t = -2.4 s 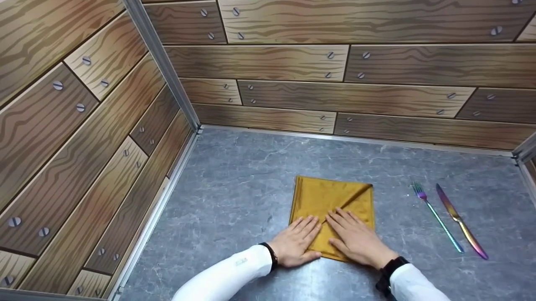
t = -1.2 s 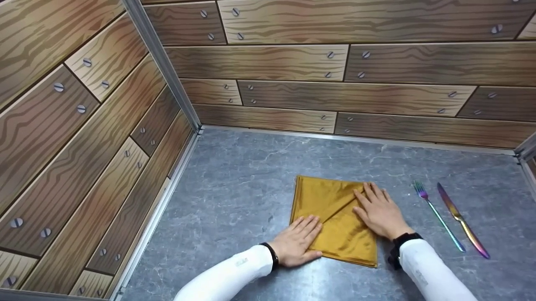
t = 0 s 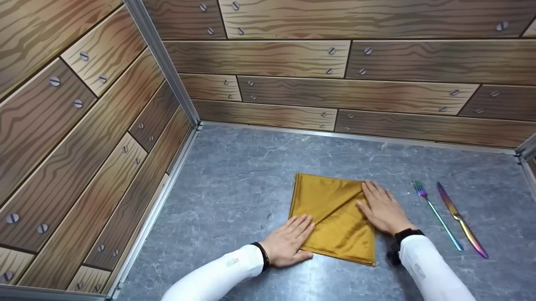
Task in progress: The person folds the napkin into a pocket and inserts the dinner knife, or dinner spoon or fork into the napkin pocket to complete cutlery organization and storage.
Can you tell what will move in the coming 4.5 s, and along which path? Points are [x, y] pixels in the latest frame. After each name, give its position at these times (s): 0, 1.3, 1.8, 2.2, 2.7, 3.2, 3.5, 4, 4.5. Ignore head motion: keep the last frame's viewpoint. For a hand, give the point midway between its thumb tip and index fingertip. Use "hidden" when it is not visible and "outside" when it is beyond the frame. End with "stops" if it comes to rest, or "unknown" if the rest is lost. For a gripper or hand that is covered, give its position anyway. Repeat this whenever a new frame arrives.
mustard yellow cloth napkin: [332, 217] [332, 217] [332, 217] [332, 217] [332, 217] [332, 217] [331, 216] [331, 216] [342, 222]

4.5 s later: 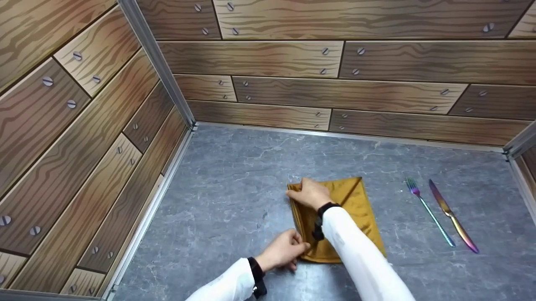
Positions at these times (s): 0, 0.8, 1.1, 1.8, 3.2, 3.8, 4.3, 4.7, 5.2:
mustard yellow cloth napkin: [337, 220] [341, 222] [341, 221] [332, 220] [289, 180] [269, 178] [288, 202] [303, 210] [318, 216]
left hand: [312, 246] [316, 253] [315, 257] [306, 250] [279, 215] [262, 208] [307, 240] [336, 251] [360, 258]
right hand: [301, 194] [304, 194] [305, 193] [311, 182] [307, 141] [296, 146] [328, 176] [347, 190] [361, 194]

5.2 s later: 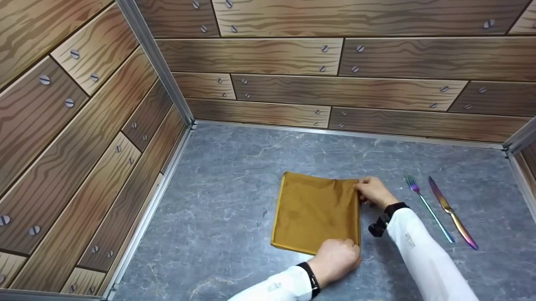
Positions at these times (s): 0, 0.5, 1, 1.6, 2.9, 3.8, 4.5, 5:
left hand: [360, 255] [368, 258] [369, 262] [331, 210] [307, 193] [308, 193] [310, 194] [305, 196]
right hand: [361, 191] [364, 192] [366, 193] [364, 190] [355, 201] [355, 212] [354, 257] [362, 246]

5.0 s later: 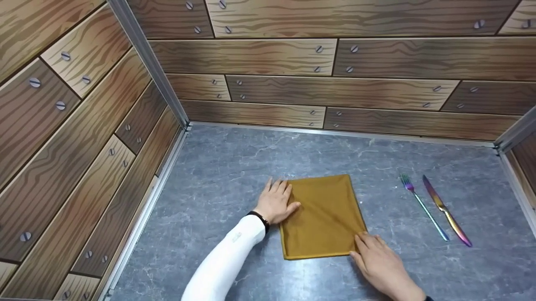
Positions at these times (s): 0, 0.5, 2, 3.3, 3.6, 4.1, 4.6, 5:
left hand: [302, 197] [295, 209] [299, 239] [296, 233] [296, 234] [294, 235] [289, 235] [292, 231]
right hand: [358, 246] [360, 232] [353, 197] [355, 190] [355, 191] [358, 223] [361, 249] [361, 247]

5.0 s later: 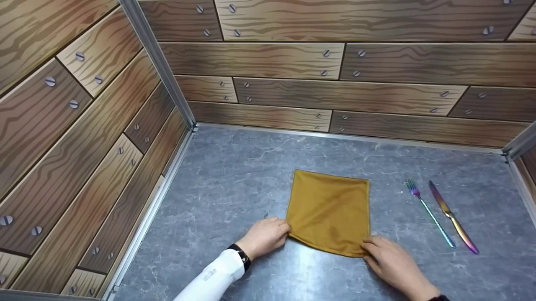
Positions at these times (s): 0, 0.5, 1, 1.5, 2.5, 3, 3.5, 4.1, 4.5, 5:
mustard yellow cloth napkin: [330, 212] [330, 209] [330, 212] [329, 206] [329, 201] stops
left hand: [296, 233] [298, 226] [296, 231] [297, 223] [299, 204] [298, 202] [298, 201] stops
right hand: [366, 252] [365, 248] [370, 246] [371, 236] [370, 212] stops

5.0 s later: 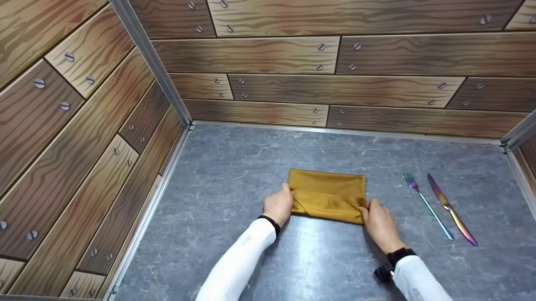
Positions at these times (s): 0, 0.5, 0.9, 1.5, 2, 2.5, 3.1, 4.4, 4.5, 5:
left hand: [297, 194] [317, 205] [316, 209] unknown
right hand: [369, 210] [368, 210] [369, 210] [367, 204] [325, 221] [334, 223] unknown

